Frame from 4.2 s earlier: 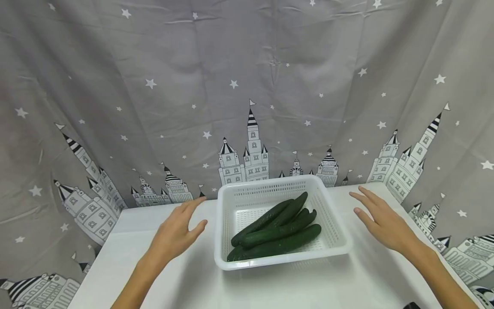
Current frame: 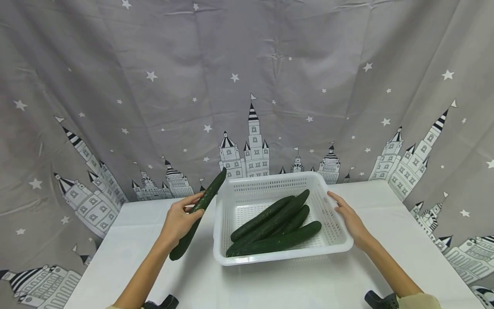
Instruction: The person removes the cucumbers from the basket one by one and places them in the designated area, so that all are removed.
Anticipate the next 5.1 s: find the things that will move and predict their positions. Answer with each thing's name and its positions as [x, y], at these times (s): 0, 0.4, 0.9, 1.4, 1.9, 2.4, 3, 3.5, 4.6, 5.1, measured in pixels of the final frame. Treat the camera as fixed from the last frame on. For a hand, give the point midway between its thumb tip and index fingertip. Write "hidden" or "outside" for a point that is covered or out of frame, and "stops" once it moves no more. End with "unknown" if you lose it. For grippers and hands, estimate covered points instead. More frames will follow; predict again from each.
dark green cucumber: [198, 212] [190, 226] [190, 241] [191, 243] stops
dark green cucumber: [279, 243] [279, 243] [279, 243] [279, 243] [279, 243] [279, 243] [279, 243] [280, 239] [274, 223] [227, 204]
left hand: [194, 202] [184, 215] [184, 229] [188, 231] [189, 232] [193, 212] [260, 224] [282, 234] [277, 218] [228, 194]

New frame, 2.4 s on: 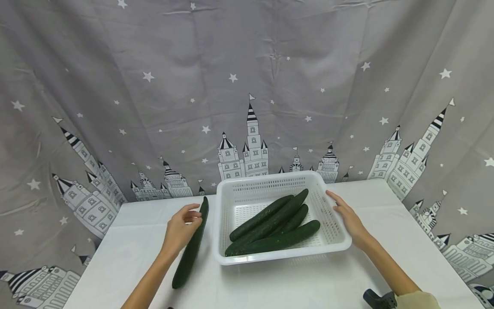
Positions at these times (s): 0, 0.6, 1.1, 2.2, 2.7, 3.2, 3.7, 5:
dark green cucumber: [278, 242] [278, 242] [279, 238] [273, 222] [226, 204] [183, 225] [178, 239] [176, 244]
left hand: [192, 212] [259, 223] [281, 233] [276, 217] [227, 194] [184, 204] [177, 220] [183, 208]

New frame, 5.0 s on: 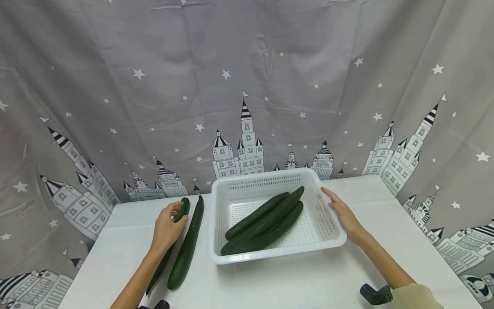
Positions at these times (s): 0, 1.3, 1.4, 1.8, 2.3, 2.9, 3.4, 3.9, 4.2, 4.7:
dark green cucumber: [266, 221] [266, 221] [266, 221] [267, 221] [263, 210] [231, 193] [180, 206] [158, 227] [154, 236] [157, 243]
left hand: [176, 209] [273, 212] [272, 212] [271, 212] [266, 199] [230, 182] [180, 190] [158, 208] [154, 216] [157, 223]

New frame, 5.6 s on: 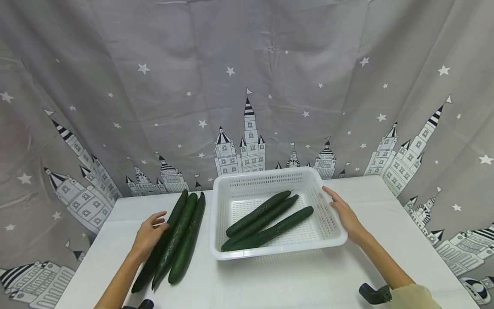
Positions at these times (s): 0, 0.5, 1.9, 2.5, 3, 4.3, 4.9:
dark green cucumber: [269, 233] [269, 233] [270, 233] [270, 232] [267, 220] [163, 218] [152, 234]
left hand: [159, 217] [186, 201] [272, 227] [270, 229] [264, 215] [160, 204] [148, 218]

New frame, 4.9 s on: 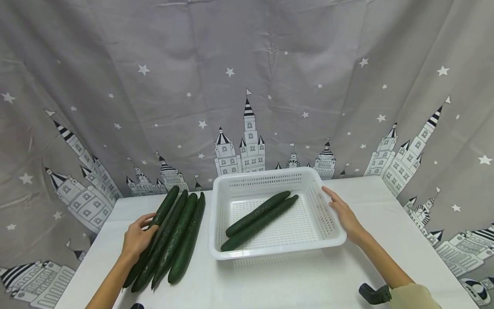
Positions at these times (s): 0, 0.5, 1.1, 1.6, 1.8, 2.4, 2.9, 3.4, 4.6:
dark green cucumber: [258, 213] [258, 213] [258, 213] [258, 213] [258, 213] [259, 211] [259, 211] [259, 213] [189, 195]
left hand: [148, 218] [151, 223] [152, 209] [206, 199] [233, 202] [253, 206] [253, 208] [254, 208] [184, 187]

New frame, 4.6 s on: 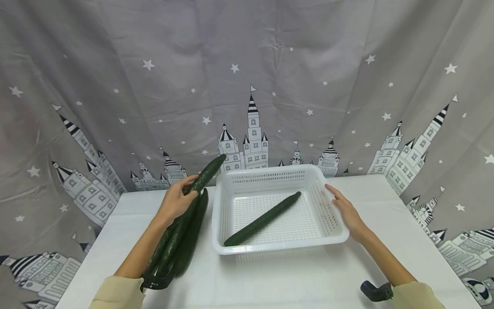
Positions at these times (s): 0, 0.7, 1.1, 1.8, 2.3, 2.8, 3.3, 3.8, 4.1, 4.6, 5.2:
dark green cucumber: [193, 191] [152, 213] [151, 221] [150, 225] stops
dark green cucumber: [263, 220] [263, 220] [263, 220] [263, 220] [263, 220] [263, 220] [263, 220] [263, 219] [263, 219] [263, 218] [254, 198]
left hand: [188, 183] [146, 205] [144, 213] [143, 216] [146, 201] [191, 190] [244, 204] [266, 212] [265, 213] [264, 210] [257, 185]

